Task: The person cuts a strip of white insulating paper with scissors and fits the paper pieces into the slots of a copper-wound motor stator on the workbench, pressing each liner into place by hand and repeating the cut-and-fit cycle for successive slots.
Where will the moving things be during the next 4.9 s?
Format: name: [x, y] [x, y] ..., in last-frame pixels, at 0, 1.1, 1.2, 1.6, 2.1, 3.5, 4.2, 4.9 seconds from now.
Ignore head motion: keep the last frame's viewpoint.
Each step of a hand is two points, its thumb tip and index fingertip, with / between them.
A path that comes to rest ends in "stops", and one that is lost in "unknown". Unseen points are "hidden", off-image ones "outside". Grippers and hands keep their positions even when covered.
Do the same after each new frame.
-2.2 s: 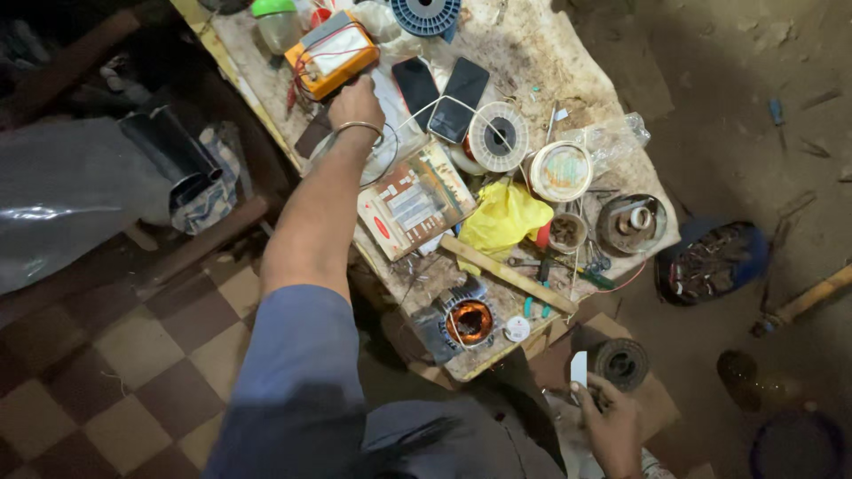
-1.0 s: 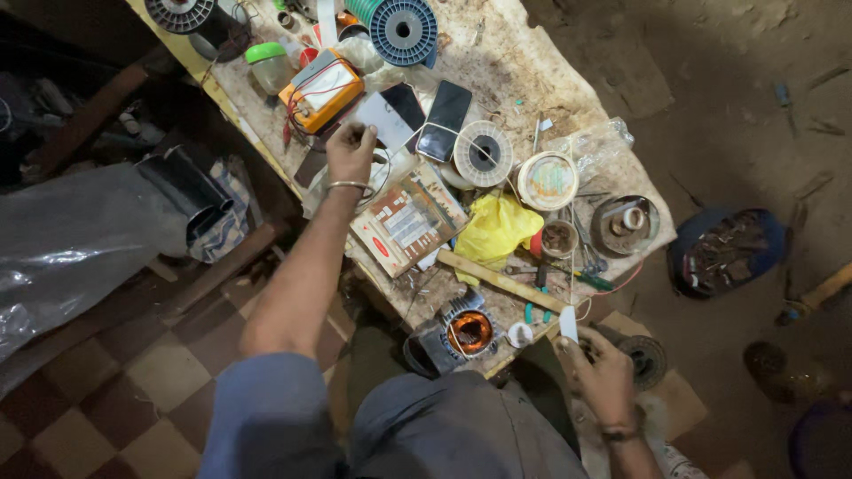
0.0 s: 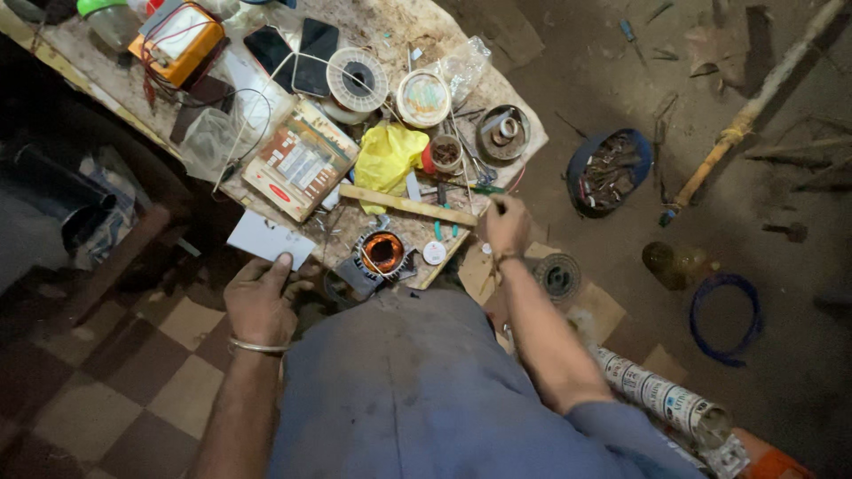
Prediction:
white insulating paper sheet: [272, 239] [301, 178] [312, 163] [308, 169] [309, 174] [298, 141] [312, 151] [317, 169]
long metal scissors: [474, 162] [529, 224] [456, 242] [377, 241] [375, 232] [374, 223] [375, 221] [375, 236]
left hand: [287, 258]/[288, 257] [308, 208]/[309, 208] [319, 200]/[321, 199] [332, 196]/[325, 197] [339, 199]/[334, 192] [305, 184]/[304, 183] [306, 186]/[305, 183] [306, 203]/[303, 202]
right hand: [492, 201]/[493, 196] [483, 272]/[474, 262] [448, 285]/[447, 274] [370, 315]/[369, 290] [358, 297]/[361, 275] [363, 280]/[379, 275] [370, 279]/[376, 273] [368, 300]/[381, 292]

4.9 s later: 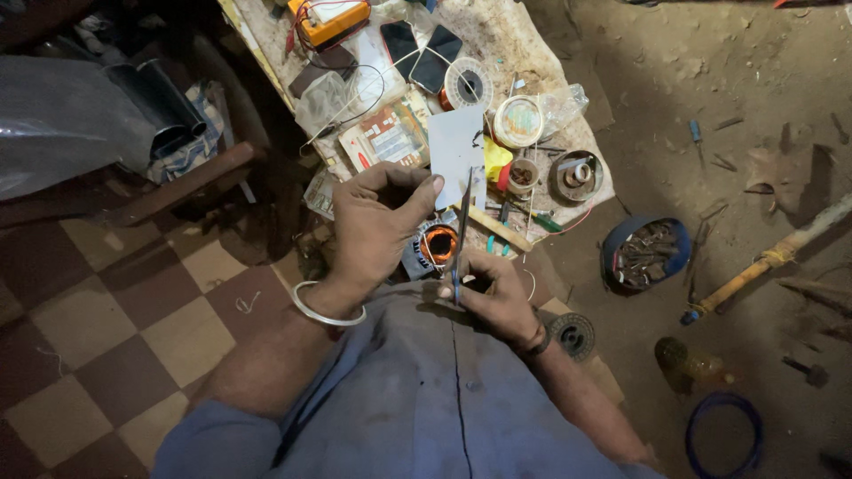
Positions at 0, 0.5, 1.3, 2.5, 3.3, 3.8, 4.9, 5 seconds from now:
white insulating paper sheet: [457, 157] [459, 162] [455, 185] [455, 221] [417, 212] [413, 214] [445, 211] [445, 211]
left hand: [436, 184]/[431, 183] [440, 190]/[436, 189] [446, 184]/[432, 199] [445, 219]/[436, 215] [416, 208]/[406, 199] [415, 210]/[409, 193] [446, 208]/[436, 213] [448, 207]/[438, 212]
right hand: [443, 292]/[456, 288] [451, 286]/[460, 280] [448, 296]/[456, 292] [449, 297]/[461, 292] [455, 288]/[471, 287] [470, 282]/[481, 284] [453, 293]/[461, 286] [453, 292]/[462, 288]

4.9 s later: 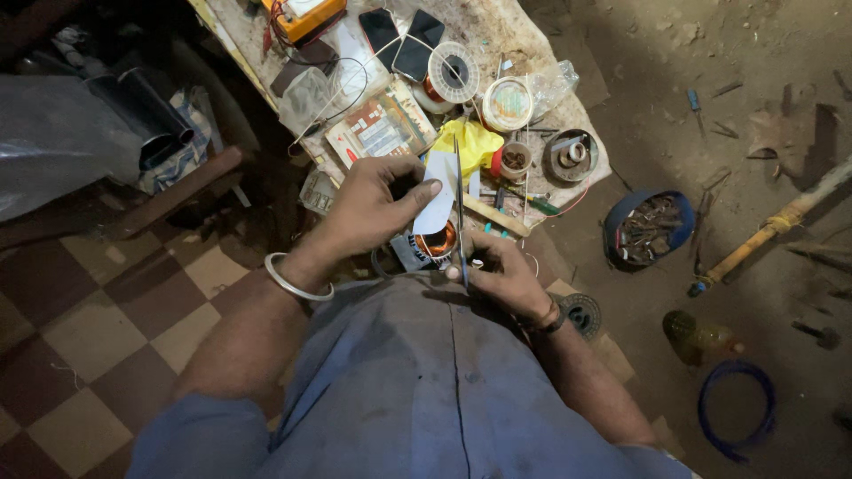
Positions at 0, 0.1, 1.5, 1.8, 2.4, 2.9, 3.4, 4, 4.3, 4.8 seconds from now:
white insulating paper sheet: [437, 192] [437, 192] [425, 149] [427, 143] [422, 139] [424, 140] [422, 141] [431, 151] [436, 158] [425, 163]
long metal scissors: [461, 220] [461, 219] [471, 208] [461, 207] [452, 204] [453, 206] [453, 207] [458, 207] [462, 204] [508, 184]
left hand: [437, 188]/[427, 194] [439, 187]/[429, 193] [425, 147]/[418, 163] [428, 142]/[421, 158] [421, 137]/[413, 154] [424, 138]/[417, 151] [422, 141]/[414, 154] [431, 150]/[427, 161] [437, 158]/[433, 162] [425, 162]/[416, 171]
right hand: [451, 275]/[458, 268] [451, 275]/[460, 270] [455, 272]/[457, 264] [451, 274]/[453, 263] [446, 272]/[459, 264] [448, 273]/[462, 265] [447, 272]/[467, 268] [457, 263]/[474, 259] [458, 260]/[469, 256] [495, 215]/[504, 214]

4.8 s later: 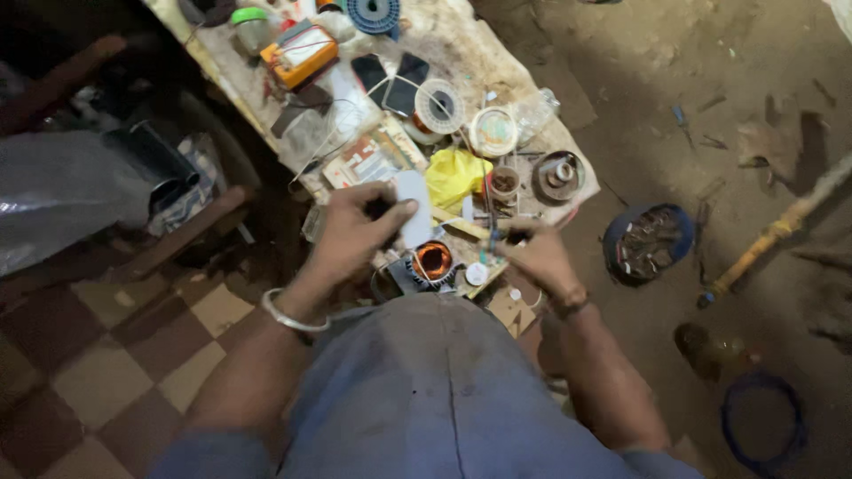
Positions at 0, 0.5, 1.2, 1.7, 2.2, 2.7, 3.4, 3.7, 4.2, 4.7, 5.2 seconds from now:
white insulating paper sheet: [414, 208] [355, 242] [441, 255] [532, 275] [485, 293] [511, 251] [506, 284] [474, 285] [465, 282] stops
long metal scissors: [491, 221] [549, 220] [538, 244] stops
copper-wound motor stator: [431, 261] [431, 261] [431, 261] [441, 270] [443, 281] [440, 282] [441, 279] stops
left hand: [414, 207]/[406, 215] [356, 239]/[349, 242] [431, 259]/[425, 251] [443, 280]/[444, 274] [451, 294]/[446, 292] [447, 298]/[441, 294] [450, 295]/[442, 290] [450, 294]/[443, 289] [454, 291]/[446, 286] stops
right hand: [484, 247]/[493, 245] [531, 233]/[538, 234] [485, 273]/[481, 248] [518, 285]/[517, 285] [479, 308]/[479, 307] [502, 261]/[503, 263] [499, 293]/[502, 294] [476, 294]/[483, 294] [464, 293]/[472, 297] [466, 293]/[472, 297] [463, 286]/[473, 289]

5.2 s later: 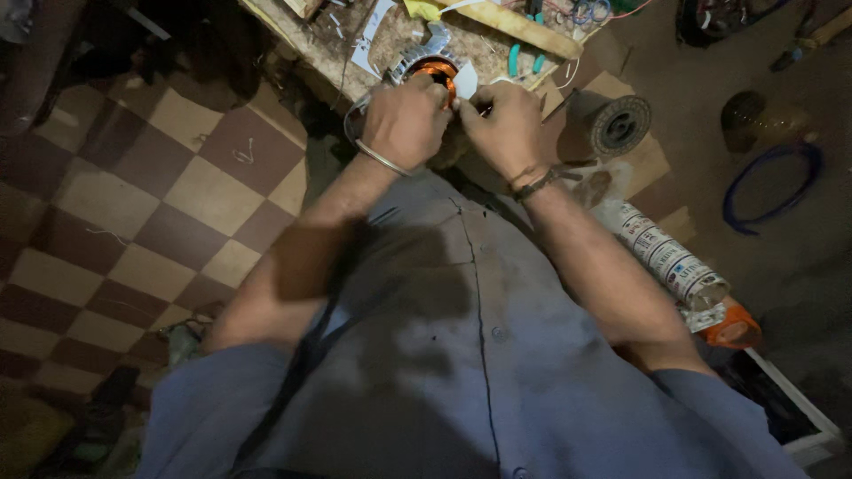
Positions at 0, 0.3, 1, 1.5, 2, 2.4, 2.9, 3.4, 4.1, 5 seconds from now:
white insulating paper sheet: [465, 82] [465, 83] [461, 83] [465, 86] [470, 86] [468, 83] [461, 79] [460, 78] [454, 80] [442, 68]
copper-wound motor stator: [433, 82] [431, 84] [432, 89] [439, 100] [436, 93] [434, 86] [433, 89] [429, 90] [430, 89] [433, 80]
left hand: [445, 112]/[439, 101] [444, 115]/[440, 105] [431, 94]/[439, 74] [450, 71]/[460, 58] unknown
right hand: [456, 99]/[472, 101] [467, 95]/[478, 101] [466, 97]/[475, 97] [470, 102]/[480, 100] [471, 97]/[479, 98] [469, 95]/[478, 93] [465, 87]/[474, 82] [466, 85]/[470, 80] [466, 85]/[467, 76] [458, 78]/[456, 62]

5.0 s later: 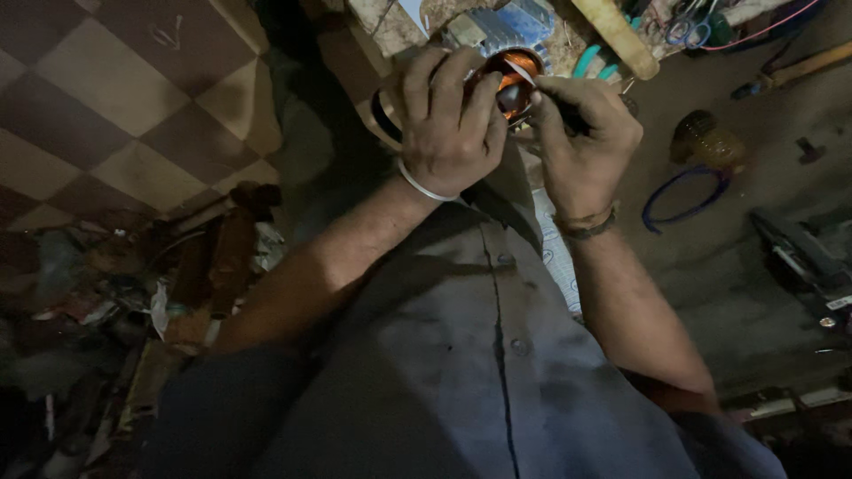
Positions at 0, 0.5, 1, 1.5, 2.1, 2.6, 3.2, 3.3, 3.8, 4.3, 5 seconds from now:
white insulating paper sheet: [520, 72] [527, 67] [528, 62] [542, 75] [549, 88] [550, 79] [551, 80] [551, 79] [543, 78] [546, 82] [545, 73]
copper-wound motor stator: [509, 84] [515, 79] [513, 78] [519, 82] [526, 96] [525, 86] [521, 87] [520, 85] [513, 80] [521, 85] [534, 76]
left hand: [485, 100]/[487, 76] [491, 99]/[498, 73] [495, 106]/[500, 80] [506, 90]/[501, 64] [530, 62]/[532, 53] [555, 61]/[548, 44] [552, 58]/[547, 47] [552, 55]/[546, 47] [536, 55]/[533, 22] [532, 67]/[528, 55] [545, 101]/[534, 86]
right hand: [537, 91]/[544, 75] [545, 76]/[551, 71] [548, 71]/[551, 64] [562, 89]/[567, 75] [553, 97]/[563, 90] [551, 93]/[558, 88] [554, 94]/[558, 91] [554, 94]/[556, 92] [550, 98]/[558, 89] [552, 99]/[563, 85] [538, 130]/[557, 89]

